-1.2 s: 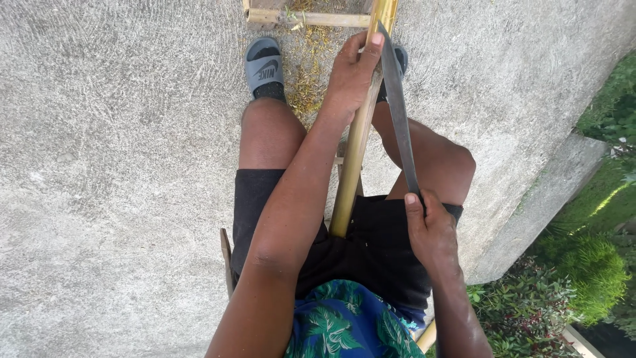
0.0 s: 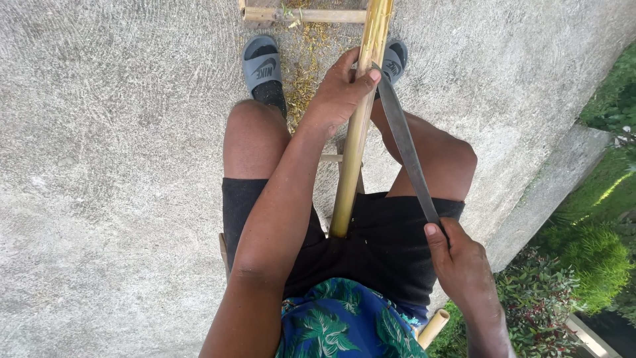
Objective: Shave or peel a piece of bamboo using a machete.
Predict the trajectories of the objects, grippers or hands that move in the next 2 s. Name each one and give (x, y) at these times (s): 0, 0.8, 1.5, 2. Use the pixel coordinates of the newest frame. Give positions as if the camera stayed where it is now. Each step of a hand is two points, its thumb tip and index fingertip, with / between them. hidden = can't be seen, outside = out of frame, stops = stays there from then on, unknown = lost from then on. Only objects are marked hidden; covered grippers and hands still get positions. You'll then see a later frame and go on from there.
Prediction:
machete with dark blade: (409, 159) (411, 156) (413, 157) (402, 122)
left hand: (381, 73)/(365, 51) (385, 70)/(370, 51) (389, 68)/(371, 48) (375, 36)/(371, 41)
right hand: (429, 225)/(432, 231) (430, 224)/(432, 232) (431, 224)/(438, 228) (412, 193)/(419, 193)

